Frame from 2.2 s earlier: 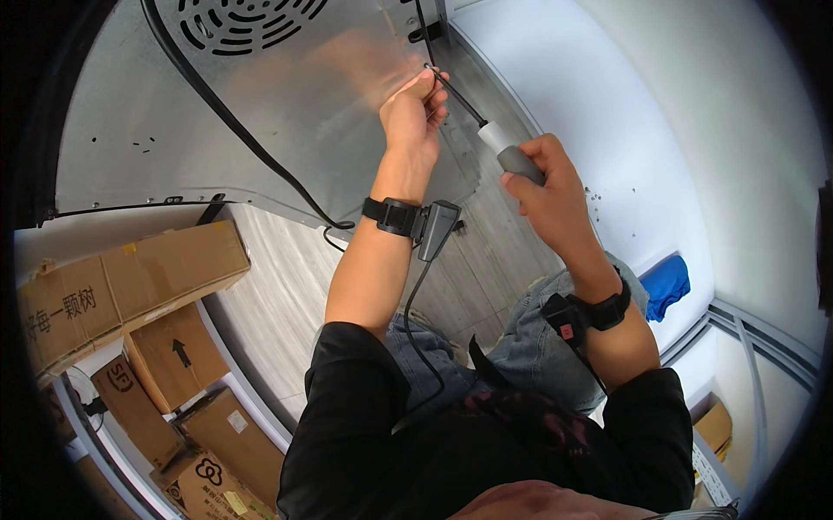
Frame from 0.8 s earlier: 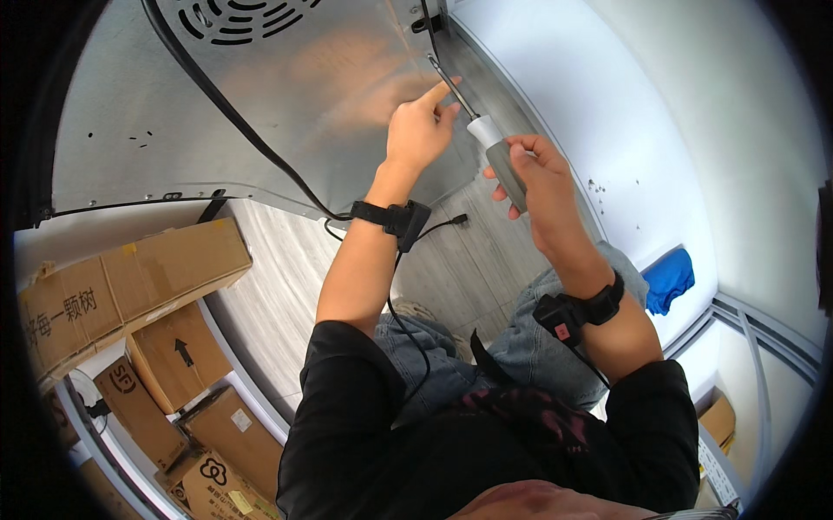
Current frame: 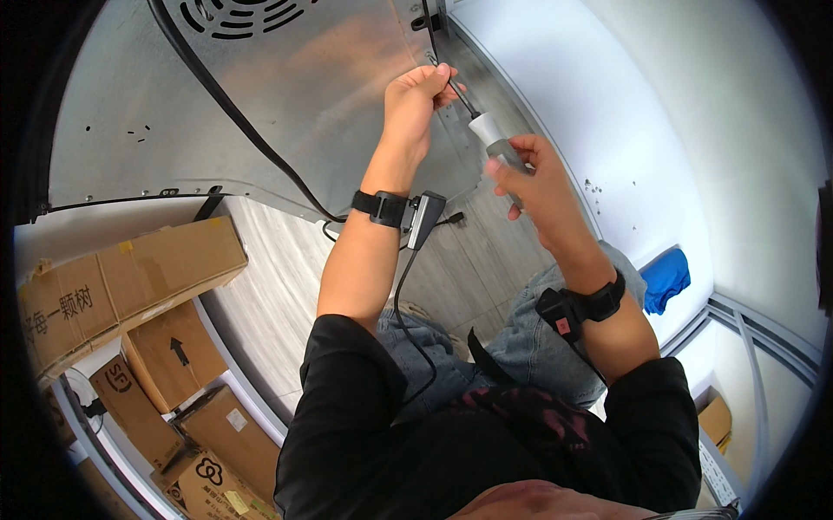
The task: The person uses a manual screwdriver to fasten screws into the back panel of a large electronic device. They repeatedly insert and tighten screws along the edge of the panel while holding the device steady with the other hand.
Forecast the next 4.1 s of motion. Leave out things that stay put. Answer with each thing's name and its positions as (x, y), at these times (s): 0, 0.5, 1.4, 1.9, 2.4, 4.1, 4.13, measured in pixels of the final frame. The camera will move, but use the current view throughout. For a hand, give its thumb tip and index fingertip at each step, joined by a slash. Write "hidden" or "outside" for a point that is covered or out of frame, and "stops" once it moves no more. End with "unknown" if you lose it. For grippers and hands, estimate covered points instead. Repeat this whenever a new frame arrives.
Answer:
right hand: (499, 153)/(505, 151) (518, 148)/(499, 169) (495, 164)/(517, 147) (502, 158)/(502, 165) (523, 158)/(503, 160) (503, 161)/(496, 174) (504, 161)/(496, 174)

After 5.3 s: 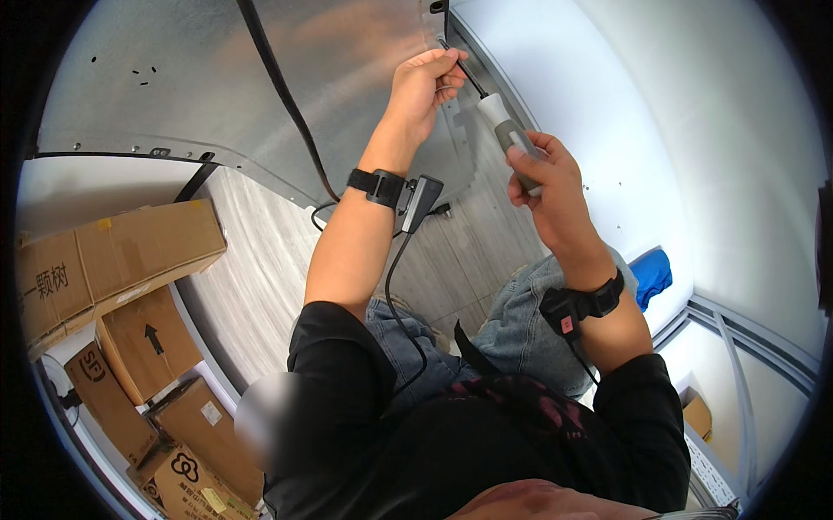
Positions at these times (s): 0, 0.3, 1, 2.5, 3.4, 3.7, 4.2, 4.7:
gray and white screwdriver: (493, 109) (496, 105) (495, 106) (676, 110) (606, 197) (595, 187) (519, 140) (512, 137)
small metal screw: hidden hidden hidden hidden (565, 179) (532, 164) (432, 131) (392, 153)
left hand: (451, 51)/(464, 58) (450, 51)/(464, 58) (448, 49)/(464, 55) (553, 146)/(551, 147) (565, 188)/(563, 182) (545, 149)/(547, 150) (423, 131)/(432, 128) (381, 153)/(391, 148)
right hand: (532, 132)/(518, 142) (547, 132)/(517, 141) (544, 133)/(514, 153) (680, 148)/(662, 142) (604, 213)/(604, 212) (601, 204)/(603, 195) (543, 153)/(537, 135) (538, 154)/(534, 127)

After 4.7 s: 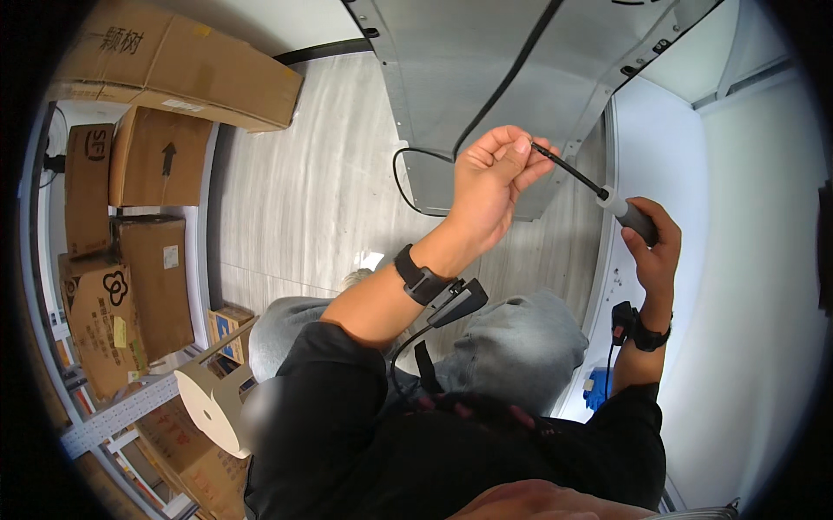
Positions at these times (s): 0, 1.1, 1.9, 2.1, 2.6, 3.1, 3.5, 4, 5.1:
gray and white screwdriver: (613, 201) (444, 147) (411, 146) (403, 144) (402, 142) (393, 141) stops
small metal screw: (532, 144) (416, 71) (399, 60) (397, 60) stops
left hand: (523, 138)/(534, 140) (409, 69)/(417, 70) (403, 67)/(414, 65) (402, 65)/(413, 66) (399, 69)/(417, 70) (397, 84)/(408, 98) (401, 89)/(411, 105) stops
right hand: (624, 228)/(632, 206) (445, 179)/(464, 167) (400, 181)/(420, 171) (393, 179)/(410, 173) (419, 164)/(404, 172) (409, 155)/(389, 161) (403, 162)/(384, 173) (407, 164)/(382, 175) (400, 165)/(379, 175)

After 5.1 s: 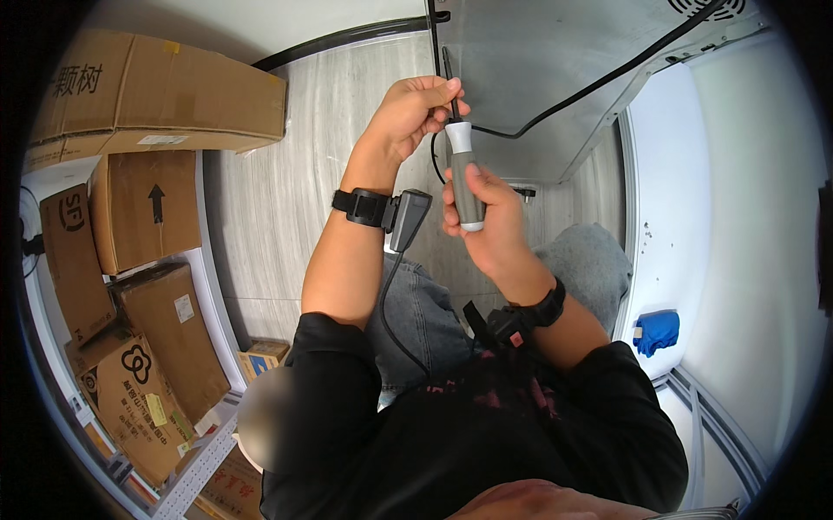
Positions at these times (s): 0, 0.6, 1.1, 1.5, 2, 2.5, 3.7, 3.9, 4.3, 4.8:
gray and white screwdriver: (459, 136) (464, 134) (461, 134) (459, 135) (469, 133) (470, 135) (474, 131) (477, 133) (517, 135) (728, 207)
left hand: (454, 81)/(462, 94) (456, 81)/(466, 91) (456, 78)/(460, 88) (454, 79)/(461, 86) (456, 77)/(470, 86) (461, 78)/(464, 88) (450, 71)/(462, 58) (450, 67)/(460, 56) (451, 71)/(469, 74) (630, 169)/(627, 174)
right hand: (476, 162)/(450, 175) (484, 157)/(453, 172) (479, 157)/(457, 171) (473, 161)/(447, 171) (488, 161)/(473, 169) (490, 159)/(473, 170) (506, 152)/(473, 166) (514, 155)/(476, 170) (556, 159)/(517, 171) (733, 232)/(720, 223)

